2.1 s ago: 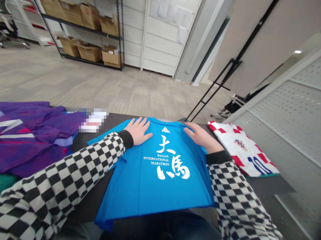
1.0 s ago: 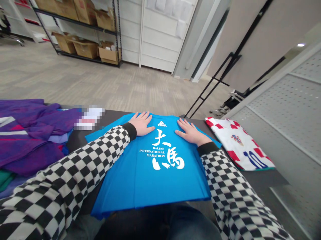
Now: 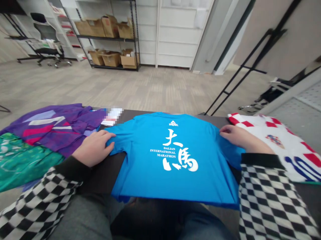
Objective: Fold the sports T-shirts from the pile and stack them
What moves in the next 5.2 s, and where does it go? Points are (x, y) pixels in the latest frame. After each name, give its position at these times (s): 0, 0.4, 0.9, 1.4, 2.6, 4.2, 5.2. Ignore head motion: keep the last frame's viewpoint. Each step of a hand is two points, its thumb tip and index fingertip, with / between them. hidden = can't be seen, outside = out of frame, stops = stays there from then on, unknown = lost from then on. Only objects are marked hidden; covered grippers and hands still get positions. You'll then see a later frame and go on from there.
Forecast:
blue marathon T-shirt: (173, 155) (167, 157) (168, 155) (167, 157) (162, 162) (164, 159) (168, 157)
left hand: (112, 142)/(113, 137) (126, 143)/(129, 136) (121, 140)/(124, 135) (126, 165)/(129, 164) (107, 196)/(112, 188) (109, 191)/(114, 188) (106, 153)/(109, 148)
right hand: (219, 133)/(218, 132) (227, 133)/(222, 132) (235, 138)/(235, 137) (227, 174)/(223, 171) (231, 173)/(227, 166) (241, 141)/(238, 144) (225, 143)/(225, 137)

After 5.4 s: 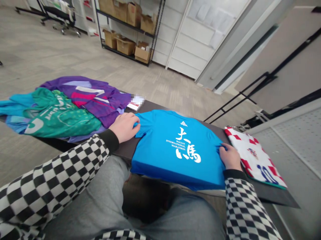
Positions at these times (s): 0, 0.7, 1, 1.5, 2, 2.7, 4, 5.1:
left hand: (140, 125)/(139, 125) (144, 129)/(145, 120) (145, 128)/(145, 120) (144, 129)/(144, 119) (145, 129)/(145, 118) (155, 128)/(155, 118) (145, 124)/(145, 114) (160, 124)/(160, 115)
right hand: (221, 148)/(220, 144) (231, 150)/(229, 147) (222, 148)/(222, 143) (219, 149)/(224, 147) (217, 148)/(220, 144) (212, 141)/(213, 135) (213, 140)/(215, 136) unknown

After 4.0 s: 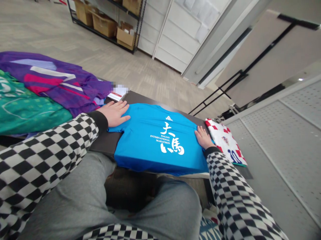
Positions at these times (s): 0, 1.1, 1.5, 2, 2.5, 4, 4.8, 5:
left hand: (129, 116)/(129, 105) (145, 116)/(146, 106) (166, 117)/(164, 109) (185, 123)/(183, 115) (188, 122)/(185, 114) (125, 118)/(125, 111) (127, 117)/(128, 112) (127, 116)/(129, 110)

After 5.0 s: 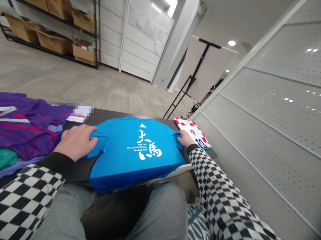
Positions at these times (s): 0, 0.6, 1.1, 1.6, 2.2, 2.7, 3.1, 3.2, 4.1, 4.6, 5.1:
blue marathon T-shirt: (137, 149) (138, 149) (138, 149) (138, 149) (138, 149) (138, 149) (137, 148) (137, 148) (123, 156) (125, 151) (129, 149)
left hand: (94, 135)/(96, 129) (93, 136)/(98, 129) (92, 136)/(97, 129) (91, 137)/(97, 130) (91, 137)/(97, 130) (90, 138)/(96, 131) (90, 137)/(96, 130) (89, 137)/(96, 130) (92, 141)/(104, 135) (104, 151)/(114, 146) (163, 184)/(166, 180)
right hand: (180, 137)/(177, 133) (171, 137)/(173, 131) (170, 135)/(172, 130) (172, 133)/(174, 128) (178, 131)/(180, 127) (179, 132)/(179, 132) unknown

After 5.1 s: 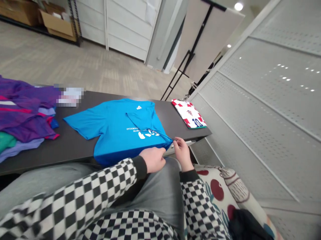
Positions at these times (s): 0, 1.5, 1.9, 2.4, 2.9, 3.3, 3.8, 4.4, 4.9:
left hand: (162, 158)/(165, 155) (155, 146)/(153, 155) (152, 152)/(152, 157) (149, 161)/(147, 158) (146, 162)/(145, 162) (157, 152)/(156, 152) (153, 147)/(153, 151) (137, 129)/(139, 127) (131, 126)/(136, 124)
right hand: (174, 142)/(174, 140) (167, 139)/(170, 141) (167, 138)/(170, 140) (167, 138)/(171, 140) (167, 137)/(170, 140) (166, 136)/(171, 140) (166, 136)/(171, 140) (166, 115)/(163, 113) (156, 106)/(152, 107)

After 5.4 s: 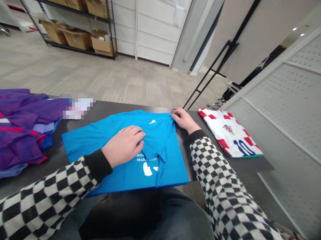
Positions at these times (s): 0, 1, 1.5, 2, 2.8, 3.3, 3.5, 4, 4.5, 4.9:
blue marathon T-shirt: (141, 152) (138, 152) (136, 148) (136, 147) (137, 149) (137, 152) (138, 151) (140, 153) (153, 155) (152, 154)
left hand: (143, 141)/(145, 138) (135, 132)/(135, 131) (162, 193)/(167, 169) (151, 164)/(155, 154) (122, 136)/(120, 133) (75, 136)/(68, 138) (75, 137)/(68, 139) (126, 123)/(126, 118) (174, 126)/(171, 122) (130, 114)/(135, 113)

